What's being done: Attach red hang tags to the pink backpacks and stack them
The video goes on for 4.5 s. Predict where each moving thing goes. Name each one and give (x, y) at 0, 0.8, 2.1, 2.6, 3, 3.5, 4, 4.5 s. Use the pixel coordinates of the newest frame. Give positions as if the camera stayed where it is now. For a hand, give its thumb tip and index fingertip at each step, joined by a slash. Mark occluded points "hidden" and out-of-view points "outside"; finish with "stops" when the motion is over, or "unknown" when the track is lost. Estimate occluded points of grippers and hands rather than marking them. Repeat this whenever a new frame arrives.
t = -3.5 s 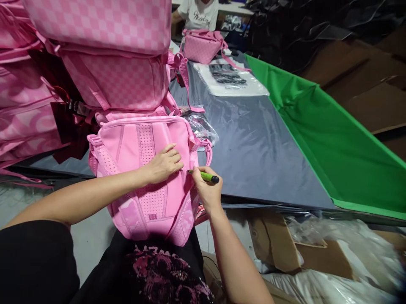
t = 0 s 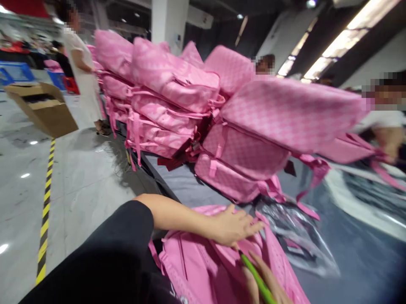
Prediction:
pink backpack with padded mesh back: (219, 262) (244, 280) (248, 276) (247, 275) (250, 276) (253, 283) (255, 280) (261, 284)
green and black pen-like tool: (257, 277) (261, 278) (253, 268) (250, 265) (250, 267) (245, 257) (231, 244) (244, 257)
left hand: (239, 240)/(261, 221) (240, 239)/(259, 218) (244, 239)/(274, 230) (242, 235)/(274, 231) (219, 232)/(256, 214) (219, 224)/(256, 218) (214, 221)/(249, 211) (216, 218)/(249, 212)
right hand: (245, 264)/(247, 253) (249, 261)/(243, 255) (244, 253)/(241, 249) (243, 250)/(240, 248) (242, 251)/(239, 248) (238, 247)/(236, 241) (227, 237)/(226, 232) (235, 246)/(234, 240)

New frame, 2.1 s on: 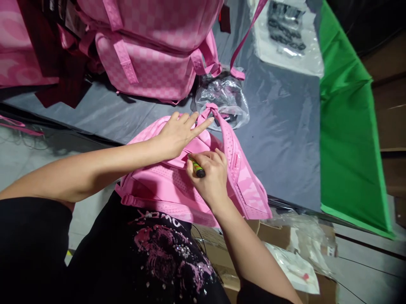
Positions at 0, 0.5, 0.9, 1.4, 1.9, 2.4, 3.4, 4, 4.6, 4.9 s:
pink backpack with padded mesh back: (193, 176) (193, 175) (195, 175) (198, 178) (200, 175) (204, 174) (206, 178) (197, 166) (191, 186) (194, 214)
green and black pen-like tool: (197, 167) (194, 166) (194, 168) (189, 163) (174, 160) (188, 163) (204, 166) (231, 137) (250, 114) (246, 197)
small black label: hidden hidden hidden hidden hidden hidden hidden (226, 114) (237, 114) (210, 153)
left hand: (186, 144)/(211, 119) (184, 142)/(210, 119) (164, 153)/(192, 111) (161, 146)/(193, 116) (156, 145)/(185, 111) (157, 141)/(185, 112) (158, 140)/(184, 113) (155, 142)/(184, 113) (162, 148)/(185, 114) (202, 144)/(202, 126)
right hand: (188, 160)/(185, 157) (186, 158)/(184, 157) (185, 160)/(183, 157) (181, 161)/(178, 154) (169, 157)/(167, 151) (179, 159)/(177, 154) (202, 161)/(196, 163) (224, 118)/(230, 116) (250, 117)/(241, 116) (233, 173)/(216, 160)

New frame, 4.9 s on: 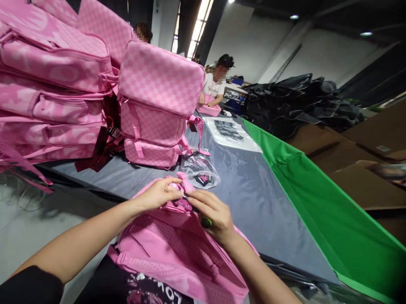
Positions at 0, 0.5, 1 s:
green and black pen-like tool: (206, 220) (195, 209) (179, 205)
small black label: (185, 196) (180, 206) (167, 204)
left hand: (181, 191)/(182, 183) (159, 209)/(159, 191) (148, 214)/(145, 193)
right hand: (198, 207)/(187, 199) (193, 209)/(183, 206) (182, 205)/(172, 201)

